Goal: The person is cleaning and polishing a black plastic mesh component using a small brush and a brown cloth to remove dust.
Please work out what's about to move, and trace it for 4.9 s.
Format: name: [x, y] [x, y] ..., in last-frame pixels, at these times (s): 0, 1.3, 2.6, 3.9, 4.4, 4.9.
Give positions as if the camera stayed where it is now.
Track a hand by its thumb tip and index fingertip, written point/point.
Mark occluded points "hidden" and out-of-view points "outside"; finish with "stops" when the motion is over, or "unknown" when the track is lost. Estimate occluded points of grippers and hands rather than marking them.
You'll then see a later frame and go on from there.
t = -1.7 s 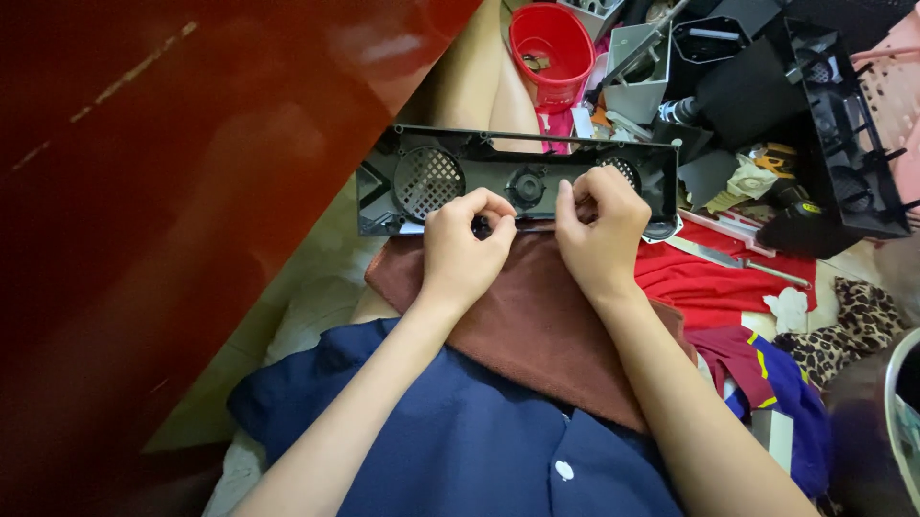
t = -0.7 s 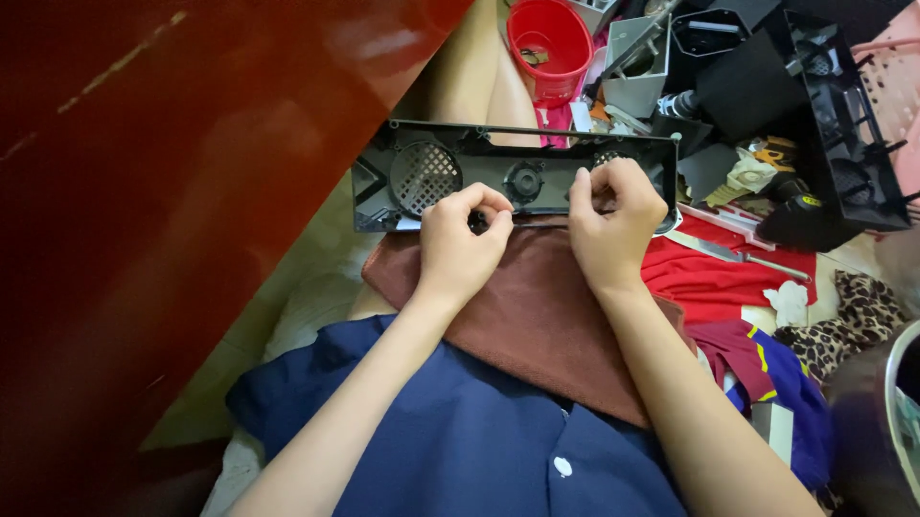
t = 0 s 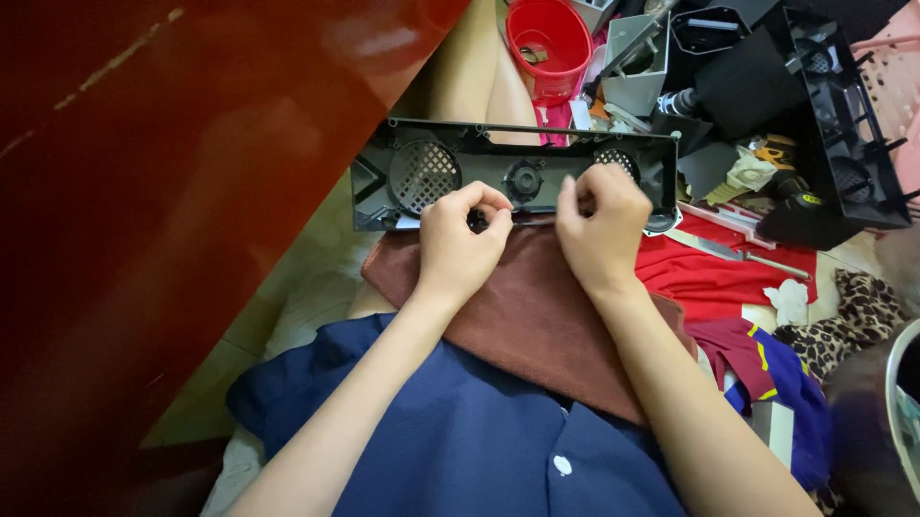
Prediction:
right hand: [569, 182]/[578, 204] [621, 207]/[626, 198] [628, 218]/[628, 202] [628, 227]/[627, 214] [634, 225]/[636, 218] [634, 226]/[634, 217]

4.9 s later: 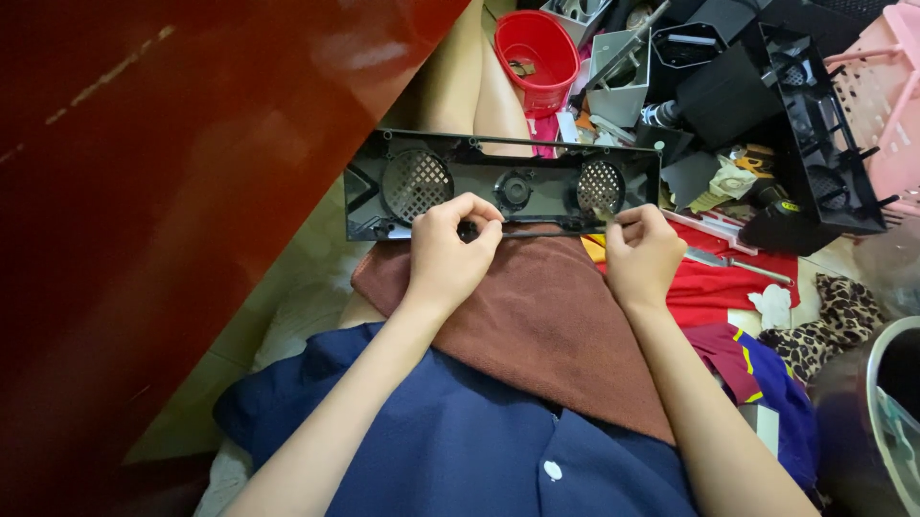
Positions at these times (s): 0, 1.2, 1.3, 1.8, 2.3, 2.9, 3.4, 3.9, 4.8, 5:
black plastic speaker panel with mesh grilles: [506, 185] [512, 180] [515, 181] [508, 185] [466, 160] stops
small flat olive-brown scrubbing piece: [602, 213] [624, 215] [651, 205] [662, 201] [577, 231] [585, 219] [578, 186] [598, 214] [608, 210] [613, 203]
left hand: [493, 229]/[503, 225] [613, 229]/[603, 216] [613, 238]/[605, 225] [595, 211]/[580, 211] [517, 192]/[509, 204] [513, 195]/[509, 203] stops
right hand: [618, 231]/[618, 223] [634, 225]/[635, 215] [669, 218]/[674, 208] [674, 213]/[683, 208] [599, 236]/[597, 217] [607, 223]/[606, 214] [603, 192]/[602, 184] [618, 197]/[608, 183] [627, 200]/[625, 194] [635, 192]/[632, 184]

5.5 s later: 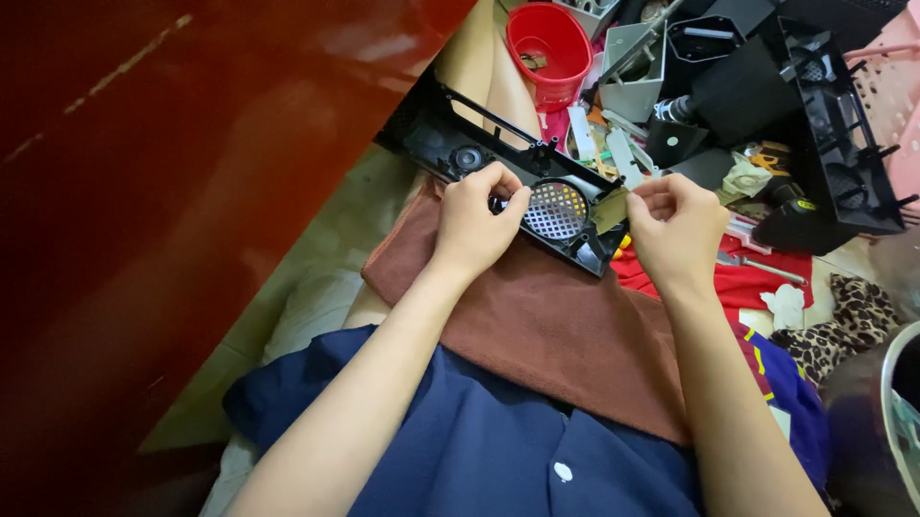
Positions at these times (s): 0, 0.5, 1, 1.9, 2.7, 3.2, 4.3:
small flat olive-brown scrubbing piece: [611, 211] [615, 208] [608, 217] [597, 224] [584, 235] [593, 230] [598, 227]
right hand: [636, 203]/[636, 194] [636, 202]/[633, 194] [634, 215]/[628, 207] [609, 215]/[613, 201] [590, 228]/[604, 218] [593, 227]/[609, 214] [603, 218]/[619, 206]

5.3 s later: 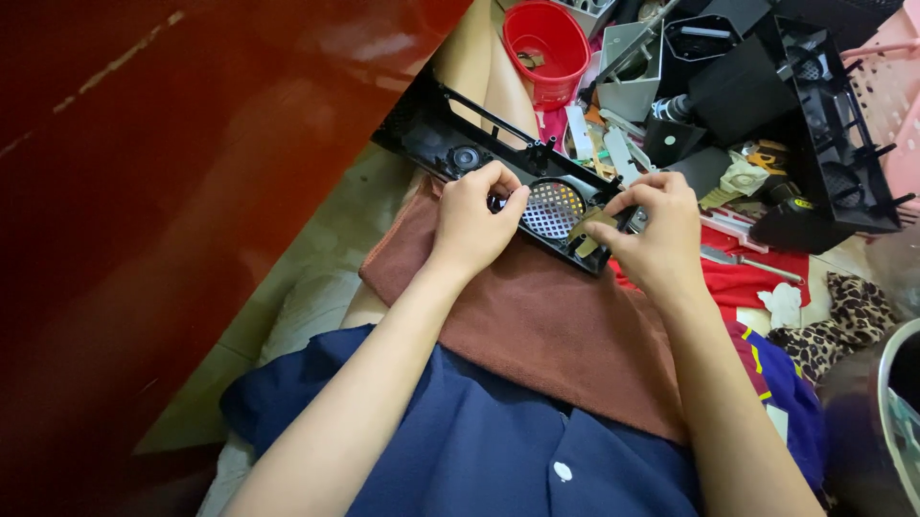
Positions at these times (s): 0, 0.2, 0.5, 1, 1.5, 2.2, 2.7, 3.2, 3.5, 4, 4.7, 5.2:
black plastic speaker panel with mesh grilles: [471, 155] [472, 155] [474, 152] [472, 156] [470, 155] [471, 152] [472, 152] [472, 151] [473, 152] [472, 151] [504, 174] [565, 182]
small flat olive-brown scrubbing piece: [589, 230] [590, 230] [621, 209] [593, 182] [524, 229] [527, 222] [526, 222] [524, 224] [529, 222] [518, 241] [610, 179] [711, 171]
left hand: [526, 190]/[521, 198] [526, 190]/[519, 197] [528, 191]/[520, 198] [528, 195]/[518, 200] [528, 196]/[517, 201] [529, 194]/[519, 199] [529, 196]/[519, 200] [527, 195]/[518, 199] [531, 196]/[521, 201] [526, 194]/[521, 196] [587, 228]/[563, 164] [535, 197]/[558, 169]
right hand: [593, 228]/[611, 212] [590, 228]/[612, 212] [628, 203]/[641, 200] [598, 177]/[609, 176] [529, 222]/[535, 218] [535, 218]/[542, 215] [534, 218]/[542, 215] [526, 222]/[535, 216] [538, 222]/[547, 215] [517, 231]/[523, 225] [624, 173]/[639, 167] [733, 170]/[741, 169]

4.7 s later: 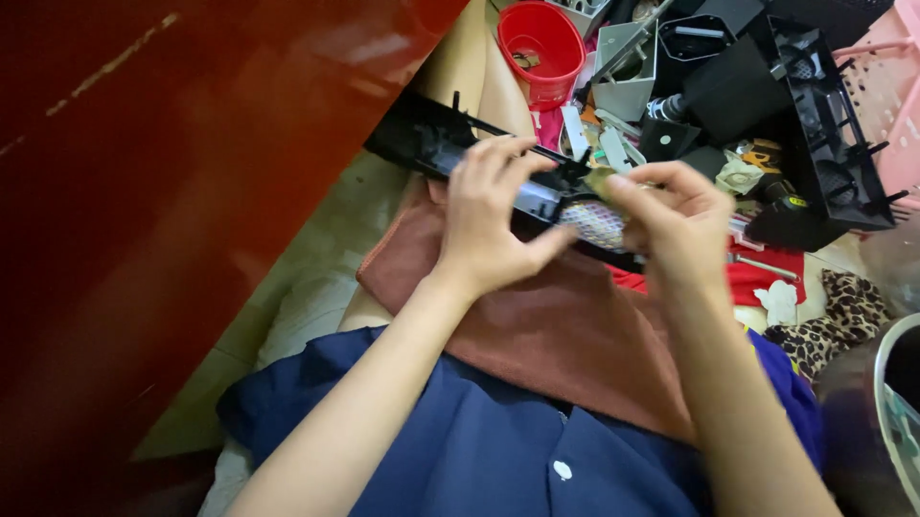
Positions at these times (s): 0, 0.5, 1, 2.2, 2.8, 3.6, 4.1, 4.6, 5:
black plastic speaker panel with mesh grilles: [496, 180] [557, 186] [569, 224] [550, 245] [550, 247] [545, 249] stops
small flat olive-brown scrubbing piece: [601, 182] [701, 172] [701, 175] [553, 218] [532, 217] [519, 228] [531, 216] [535, 226] [533, 229]
left hand: [579, 231]/[554, 168] [528, 201]/[549, 173] [550, 203]/[557, 199] [529, 192]/[510, 214] [503, 182]/[484, 200] [496, 187]/[473, 211] stops
right hand: [615, 176]/[629, 170] [722, 171]/[730, 170] [710, 170]/[714, 179] [550, 217]/[571, 230] [515, 214]/[541, 189] [492, 224]/[501, 206] [512, 213]/[502, 209] [516, 231]/[514, 215] [510, 238]/[508, 212]

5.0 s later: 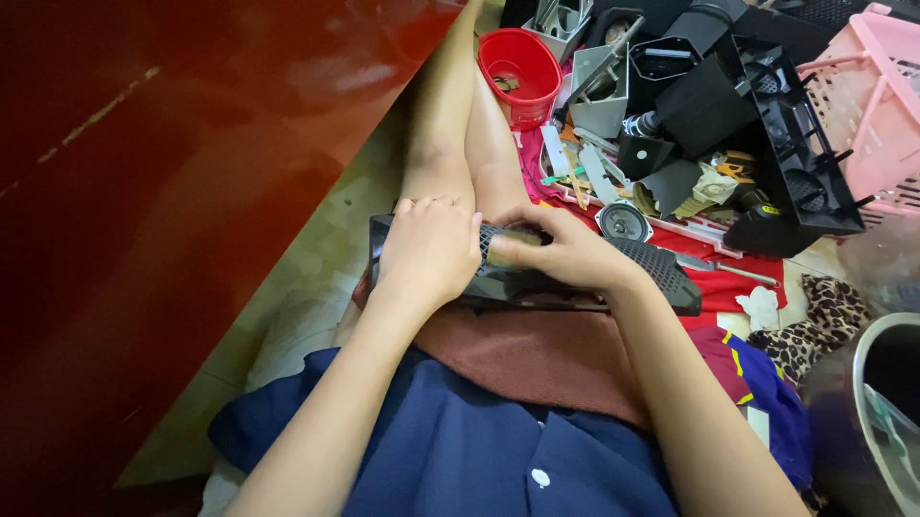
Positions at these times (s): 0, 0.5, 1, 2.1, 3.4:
small flat olive-brown scrubbing piece: [513, 244] [526, 230] [519, 242] [522, 230] [515, 245]
left hand: [476, 212]/[458, 226] [477, 210]/[459, 224] [479, 213]/[458, 223] [478, 214]/[459, 223] [524, 278]/[502, 232]
right hand: [491, 254]/[490, 228] [503, 234]/[496, 228] [495, 258]/[492, 230] [497, 243]/[493, 229] [495, 265]/[495, 232]

